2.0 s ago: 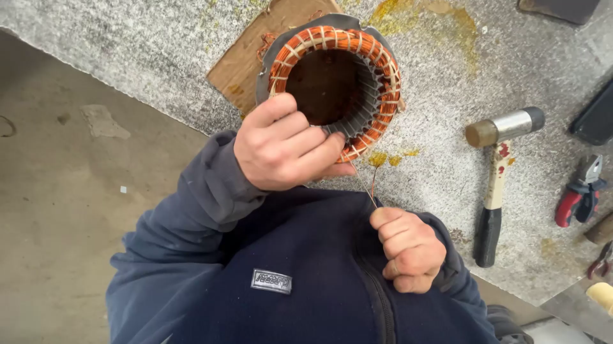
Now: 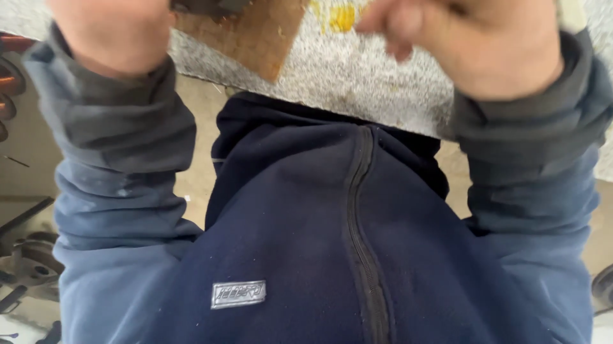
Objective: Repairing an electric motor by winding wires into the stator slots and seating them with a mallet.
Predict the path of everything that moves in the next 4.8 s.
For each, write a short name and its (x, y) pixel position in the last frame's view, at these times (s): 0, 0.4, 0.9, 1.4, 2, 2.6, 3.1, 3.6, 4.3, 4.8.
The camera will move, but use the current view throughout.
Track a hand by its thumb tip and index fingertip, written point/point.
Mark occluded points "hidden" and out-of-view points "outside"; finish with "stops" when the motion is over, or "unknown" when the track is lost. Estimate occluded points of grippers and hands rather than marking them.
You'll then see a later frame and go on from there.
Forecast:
white lacing string: hidden hidden hidden (280, 44) hidden hidden outside (268, 44) (197, 14) outside
bent copper wire needle: hidden hidden hidden (244, 34) hidden hidden outside hidden hidden hidden

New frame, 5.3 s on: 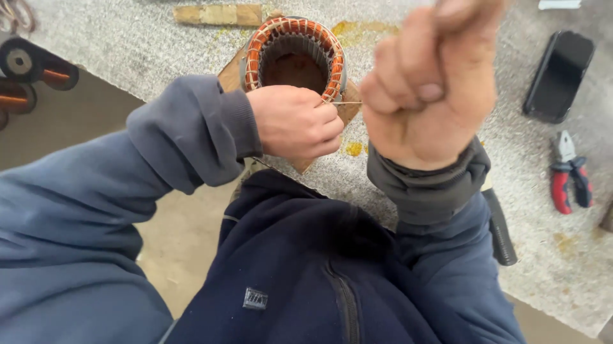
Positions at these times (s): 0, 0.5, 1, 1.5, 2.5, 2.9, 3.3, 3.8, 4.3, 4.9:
motor stator with copper windings: (293, 65) (282, 54) (279, 67) (279, 70) (304, 91) (306, 92) (308, 68) (310, 69) (317, 78) (323, 88)
white lacing string: (347, 102) (347, 103) (344, 103) (351, 104) (342, 119) (322, 121) (333, 137) (330, 139) (341, 145) (352, 146)
bent copper wire needle: (464, 9) outside hidden hidden hidden hidden hidden (343, 200) (354, 203) (380, 206)
left hand: (317, 140)/(318, 129) (339, 108)/(318, 102) (338, 122)/(303, 127) (349, 118)/(327, 126) (315, 147)/(322, 131) (340, 145)/(316, 127) (350, 123)/(310, 115) (349, 121)/(312, 109) (353, 132)/(318, 121) (352, 137)/(325, 127)
right hand: (498, 30)/(447, 53) (587, 36)/(524, 58) (400, 67)/(403, 58) (334, 135)/(349, 101) (458, 90)/(428, 140) (381, 131)/(382, 174) (380, 172)/(362, 182) (363, 186)/(355, 194) (383, 195)/(378, 203) (409, 219)/(404, 226)

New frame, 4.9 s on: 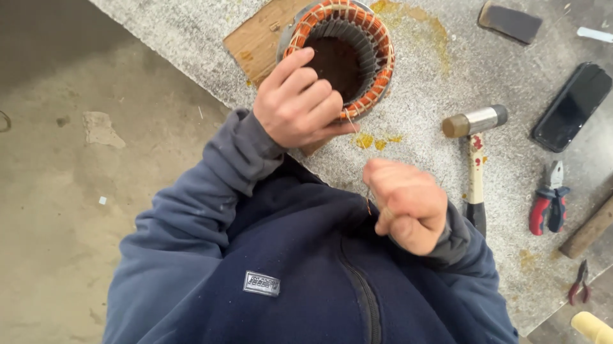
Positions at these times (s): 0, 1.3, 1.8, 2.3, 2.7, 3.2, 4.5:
motor stator with copper windings: (337, 59) (350, 91) (349, 92) (345, 87) (348, 77) (356, 84) (359, 62)
white lacing string: (356, 134) (373, 179) (372, 184) (368, 165) (373, 164) (394, 188) (371, 143)
bent copper wire needle: (369, 203) hidden hidden hidden hidden (403, 205) (365, 81)
left hand: (353, 121)/(329, 103) (308, 147)/(309, 85) (326, 154)/(340, 126) (355, 137)/(345, 116) (360, 132)/(367, 112) (361, 165)/(361, 153) (341, 166)/(336, 156)
right hand: (397, 225)/(385, 226) (433, 243)/(432, 246) (428, 246)/(428, 250) (401, 261)/(399, 252) (399, 287)/(388, 259) (431, 244)/(437, 224) (385, 95)/(387, 87)

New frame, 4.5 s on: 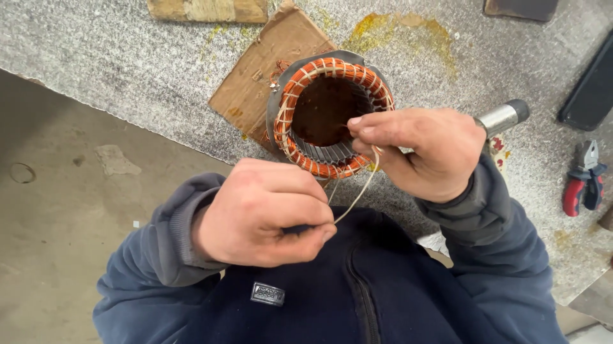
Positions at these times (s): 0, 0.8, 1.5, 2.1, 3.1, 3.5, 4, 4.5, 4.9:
white lacing string: (358, 196) (365, 206) (364, 213) (331, 187) (345, 157) (342, 153) (349, 167) (342, 162) (340, 162)
bent copper wire needle: (345, 126) (348, 130) (352, 154) hidden (356, 187) (353, 183) (366, 191) (344, 171) hidden
left hand: (330, 227)/(322, 221) (331, 229)/(323, 222) (331, 234)/(324, 227) (321, 211)/(316, 204) (330, 130)/(324, 128) (365, 112)/(375, 100) (355, 131)/(369, 109) (359, 136)/(363, 121) (364, 146)/(369, 137)
right hand: (368, 135)/(368, 132) (377, 153)/(374, 150) (378, 173)/(369, 162) (346, 170)/(319, 137) (359, 206)/(368, 195) (353, 206)/(363, 196) (383, 236)/(394, 224) (355, 180)/(357, 163) (347, 145)/(356, 97)

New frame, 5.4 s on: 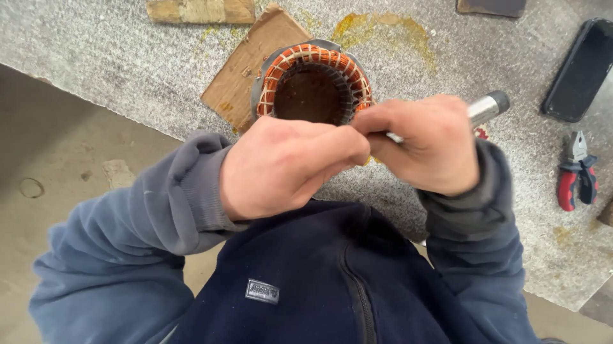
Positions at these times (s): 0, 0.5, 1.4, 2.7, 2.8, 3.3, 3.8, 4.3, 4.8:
white lacing string: (334, 161) (339, 159) (353, 161) (326, 159) (325, 155) (327, 160) (327, 163) (327, 171) (333, 167)
bent copper wire needle: hidden hidden hidden (315, 173) (317, 172) (343, 157) (341, 159) (347, 139) (355, 112)
left hand: (348, 169)/(358, 159) (322, 184)/(339, 181) (306, 159)/(315, 156) (316, 153)/(314, 144) (315, 154)/(314, 144) (315, 161)/(304, 149) (311, 167)/(302, 159) (311, 177)/(310, 171) (312, 185)/(317, 177)
right hand: (357, 134)/(358, 124) (323, 113)/(332, 101) (411, 167)/(442, 149) (310, 190)/(328, 169) (312, 188)/(332, 167) (314, 184)/(333, 148) (328, 171)/(338, 153) (350, 160)/(346, 145) (391, 101)/(397, 96)

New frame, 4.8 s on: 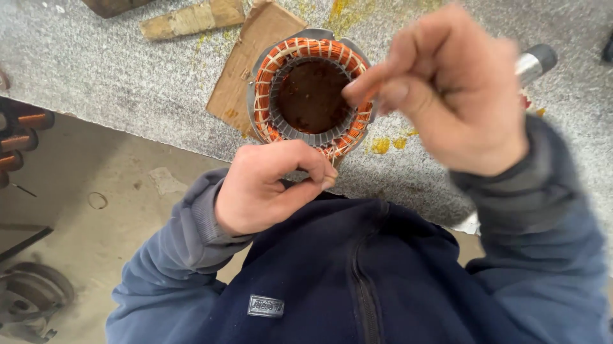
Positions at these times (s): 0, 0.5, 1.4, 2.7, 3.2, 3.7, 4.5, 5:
motor stator with copper windings: (312, 94) (312, 94) (294, 75) (304, 90) (289, 85) (314, 88) (328, 102) (329, 105)
white lacing string: (335, 162) (332, 171) (324, 192) (325, 112) (336, 130) (364, 151) (350, 172) (343, 183)
bent copper wire needle: (344, 102) (338, 55) hidden hidden hidden hidden hidden hidden
left hand: (320, 181)/(322, 173) (329, 186)/(339, 176) (317, 161)/(321, 155) (339, 127)/(329, 131) (332, 159)/(335, 151) (347, 159)/(331, 134) (365, 168)/(329, 155) (369, 157)/(329, 149)
right hand: (390, 82)/(397, 75) (333, 90)/(320, 85) (417, 196)/(404, 189) outside/(421, 17) (347, 165)/(346, 118) (358, 174)/(363, 180) (404, 156)/(406, 183) (402, 205)/(412, 228)

